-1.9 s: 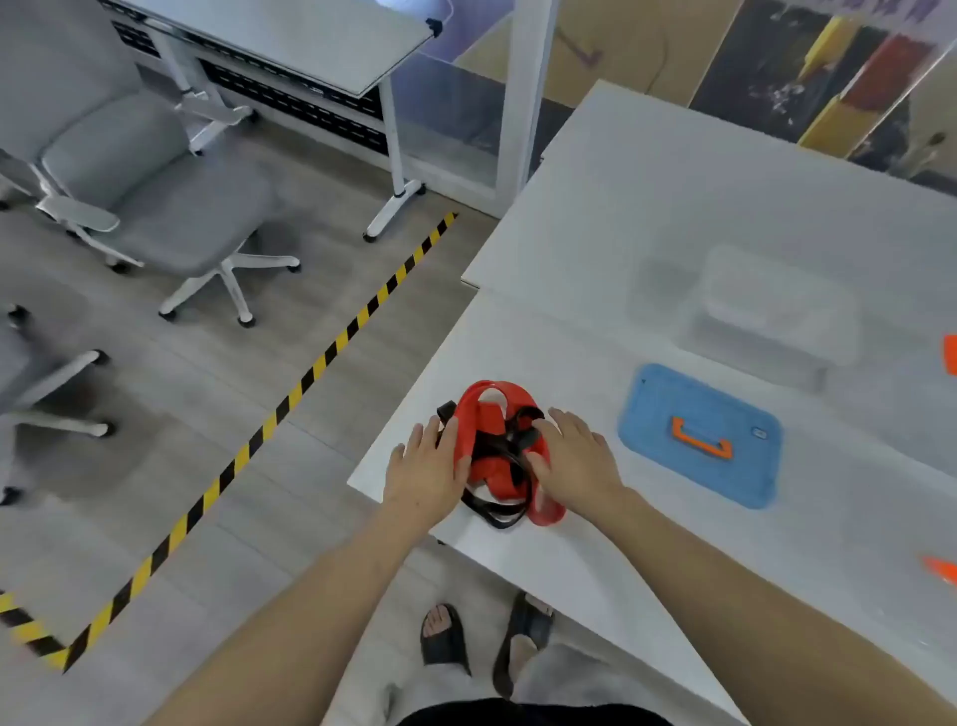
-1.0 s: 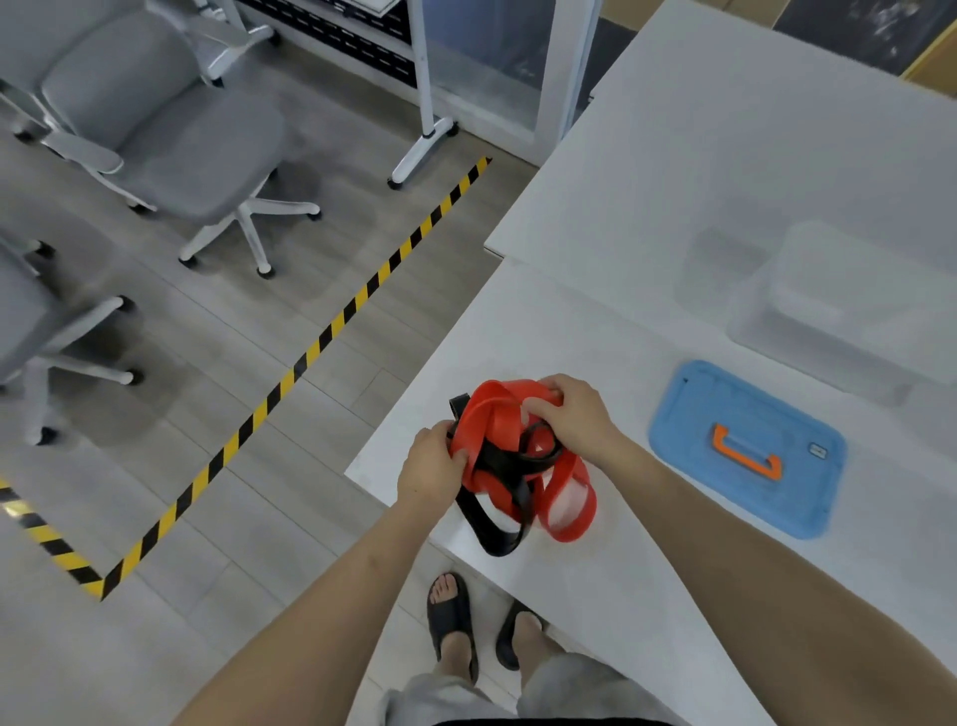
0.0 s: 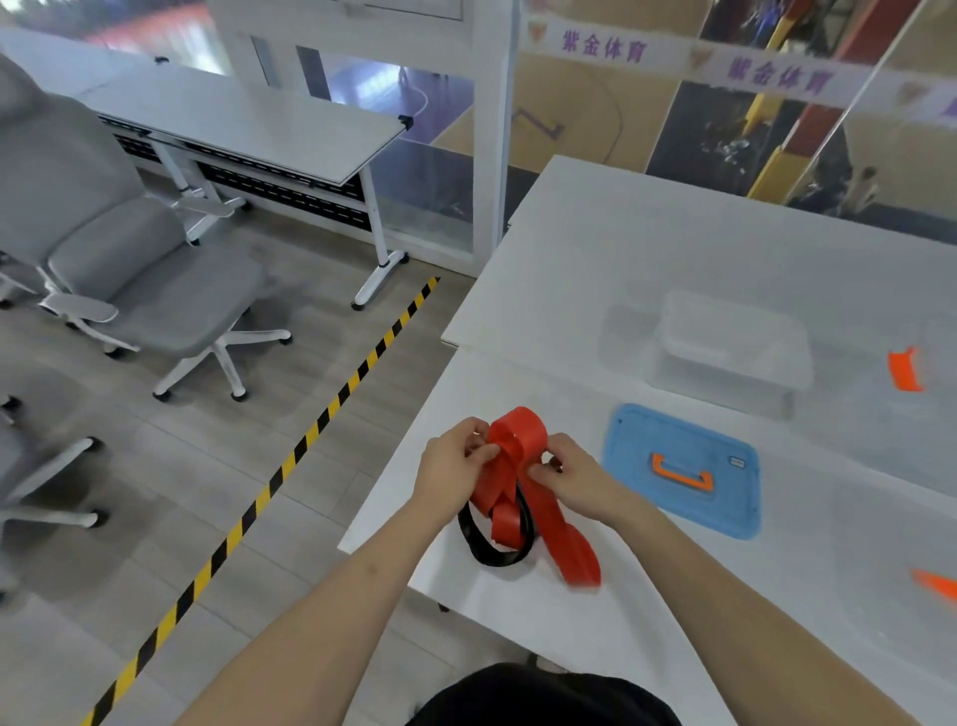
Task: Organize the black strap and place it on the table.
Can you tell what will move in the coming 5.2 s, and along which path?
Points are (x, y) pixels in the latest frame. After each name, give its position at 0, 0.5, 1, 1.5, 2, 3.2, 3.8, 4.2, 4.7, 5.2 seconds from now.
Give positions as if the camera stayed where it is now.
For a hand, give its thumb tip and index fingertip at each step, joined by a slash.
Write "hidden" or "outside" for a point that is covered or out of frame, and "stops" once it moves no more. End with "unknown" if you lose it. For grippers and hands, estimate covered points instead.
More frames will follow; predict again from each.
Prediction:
black strap: (496, 536) (509, 533) (492, 510) (467, 511) (472, 491) (495, 498) (481, 506) (488, 440) (486, 411) (501, 333)
red strap: (523, 482) (524, 485) (512, 470) (508, 493) (523, 452) (531, 525) (559, 562) (535, 557) (533, 547) (533, 547)
left hand: (496, 445)/(493, 443) (500, 533)/(480, 508) (485, 535)/(463, 509) (444, 534)/(441, 515) (428, 516)/(426, 507) (465, 476)/(469, 482) (498, 538)/(498, 521) (493, 413)/(492, 413) (463, 368)/(480, 368) (402, 266)/(450, 278)
right hand: (534, 467)/(525, 469) (527, 450)/(525, 457) (537, 444)/(521, 440) (531, 460)/(556, 448) (535, 377)/(546, 367) (578, 529)/(570, 503) (583, 575)/(576, 549) (583, 577)/(584, 549) (496, 501)/(523, 438) (471, 403)/(500, 361)

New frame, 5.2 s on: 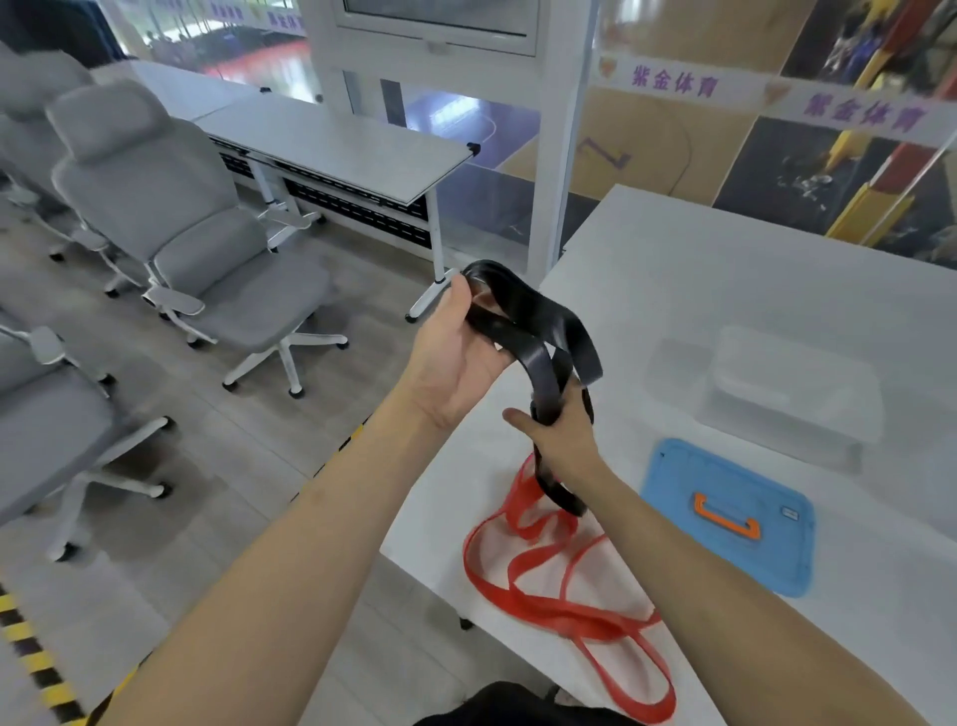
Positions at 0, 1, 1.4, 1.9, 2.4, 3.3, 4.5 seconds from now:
black strap: (544, 352) (618, 385) (813, 568) outside outside outside outside
left hand: (457, 281)/(500, 296) (482, 271)/(502, 288) (647, 476)/(658, 482) outside outside outside outside
right hand: (509, 416)/(541, 379) (628, 437)/(640, 425) (813, 574)/(845, 559) outside outside outside outside

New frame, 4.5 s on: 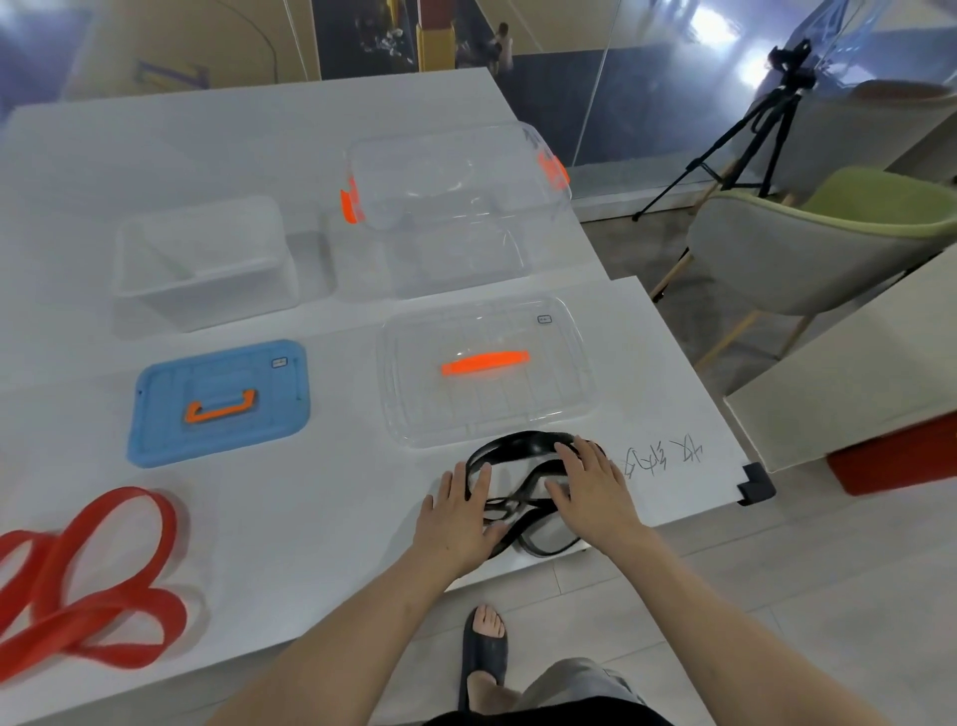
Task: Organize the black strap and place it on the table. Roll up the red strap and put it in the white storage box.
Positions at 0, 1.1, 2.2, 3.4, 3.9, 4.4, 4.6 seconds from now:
black strap: (526, 491) (547, 483) stops
red strap: (90, 591) (68, 583) (111, 560) (127, 579) (118, 591) (128, 588) (179, 555)
left hand: (501, 516)/(481, 461) outside outside outside outside outside outside
right hand: (552, 479)/(561, 442) (34, 663)/(57, 576) (66, 617)/(64, 609) (81, 640)/(65, 601) (50, 643)/(1, 600) (107, 605)/(112, 604) (167, 584)/(156, 567)

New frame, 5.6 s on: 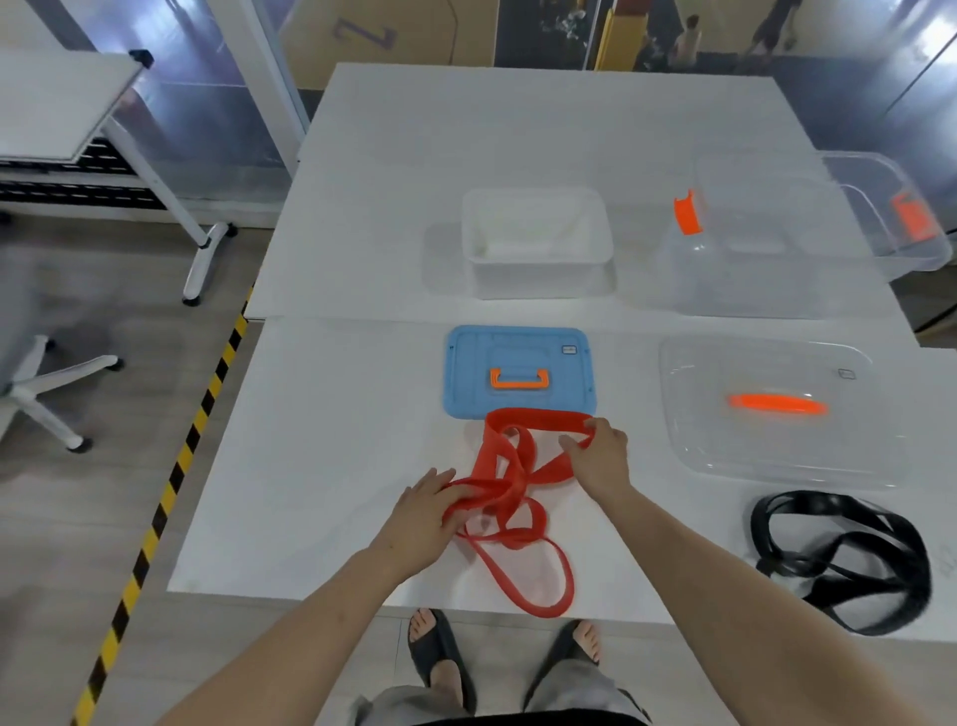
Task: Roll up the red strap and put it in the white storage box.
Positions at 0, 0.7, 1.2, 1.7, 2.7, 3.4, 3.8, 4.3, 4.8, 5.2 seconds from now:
red strap: (514, 486) (517, 503) (524, 492) (564, 467) (564, 451) (559, 399) (578, 364) (615, 336) (615, 335) (603, 311)
left hand: (470, 501)/(478, 491) (470, 501)/(467, 489) (522, 411)/(526, 357) (504, 308)/(540, 312) (524, 307)/(560, 288) (461, 117)/(519, 96) (464, 88)/(507, 38) (471, 247)/(451, 184) (564, 327)/(509, 230) (545, 282)/(582, 194)
right hand: (565, 441)/(584, 426) (585, 458)/(578, 445) (584, 414)/(584, 379) (612, 346)/(608, 339) (559, 335)/(592, 354) (531, 345)/(536, 353) (561, 331)/(562, 321) (652, 226)/(662, 215) (613, 257)/(630, 222) (604, 264)/(634, 221)

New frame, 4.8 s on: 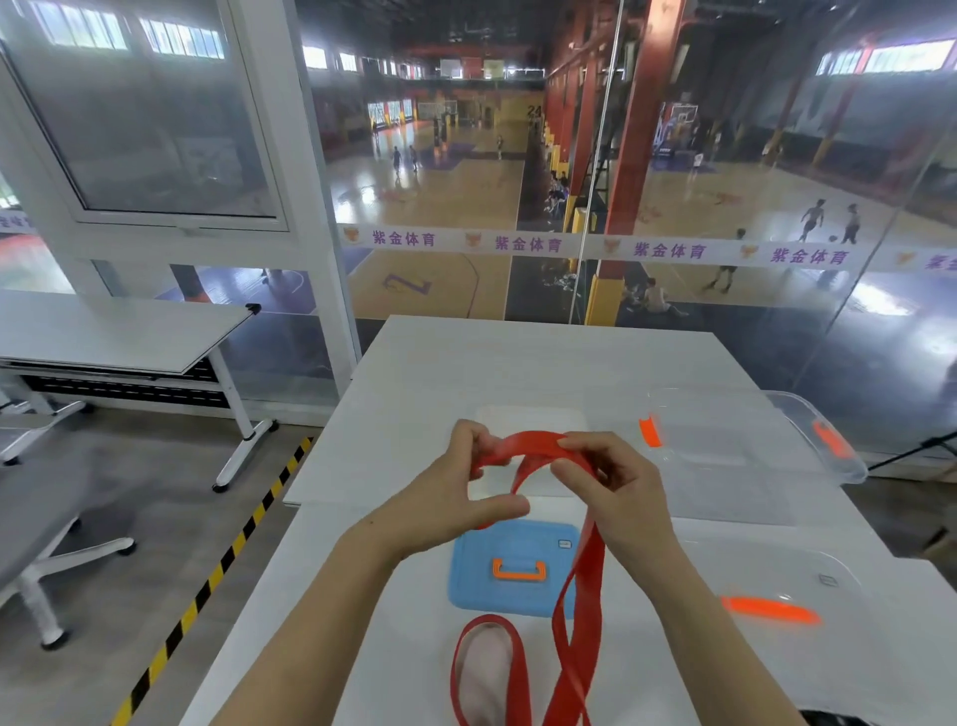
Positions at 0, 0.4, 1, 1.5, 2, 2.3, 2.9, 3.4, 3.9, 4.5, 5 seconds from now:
red strap: (561, 509) (552, 494) (557, 491) (557, 488) (523, 459) (516, 458) (541, 510) (548, 509) (546, 495) (548, 501) (555, 501)
left hand: (529, 502)/(499, 446) (519, 475)/(536, 429) (532, 458)/(545, 450) (536, 437)/(549, 447) (451, 393)/(499, 406) (447, 402)/(499, 406) (537, 460)/(543, 427) (532, 444)/(550, 446) (505, 444)/(515, 441) (536, 447)/(547, 433) (550, 474)/(559, 444)
right hand: (557, 463)/(562, 445) (551, 466)/(562, 445) (555, 486)/(576, 467) (551, 498)/(564, 457) (540, 499)/(555, 470) (534, 494)/(547, 467) (559, 499)/(564, 471) (554, 493)/(567, 472) (570, 492)/(581, 478) (553, 519)/(568, 462) (567, 506)/(571, 461)

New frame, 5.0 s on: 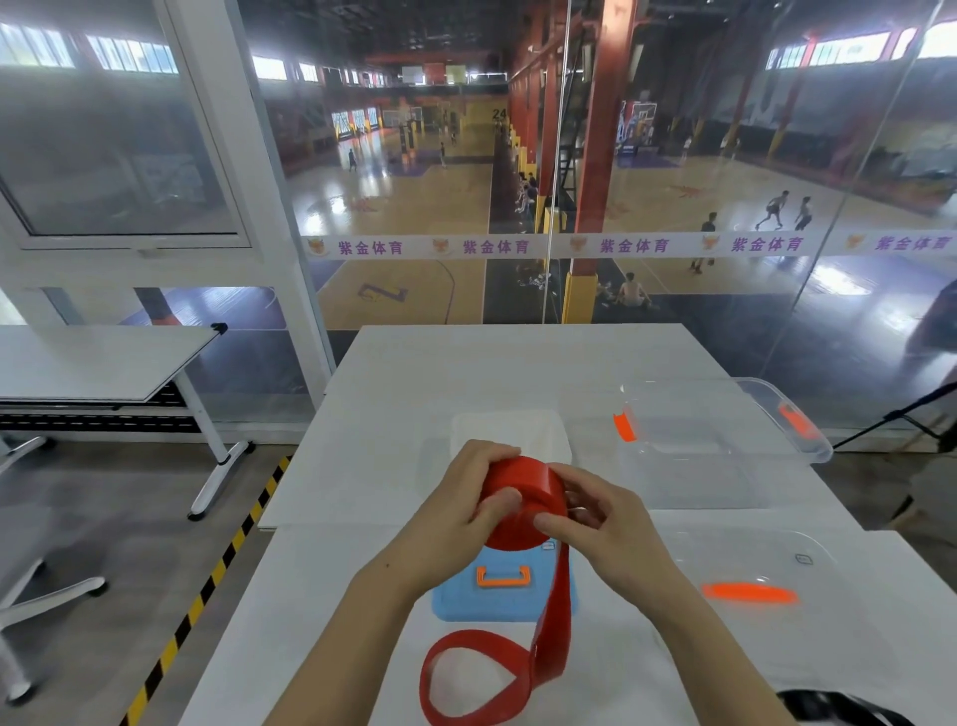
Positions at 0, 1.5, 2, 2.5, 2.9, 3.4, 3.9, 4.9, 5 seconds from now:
red strap: (522, 509) (529, 487) (533, 507) (556, 518) (552, 515) (564, 503) (564, 522) (557, 515) (557, 516)
left hand: (515, 482)/(522, 450) (482, 415)/(507, 389) (498, 470)/(510, 424) (531, 470)/(541, 446) (535, 458)/(544, 438) (510, 448)/(527, 414) (550, 466)/(572, 437) (533, 446)/(563, 421) (532, 447)/(563, 422)
right hand: (534, 512)/(536, 467) (543, 496)/(567, 450) (550, 487)/(561, 459) (560, 508)/(573, 455) (563, 502)/(570, 463) (572, 502)/(612, 463) (566, 518)/(590, 488) (596, 492)/(584, 457) (598, 490)/(581, 462)

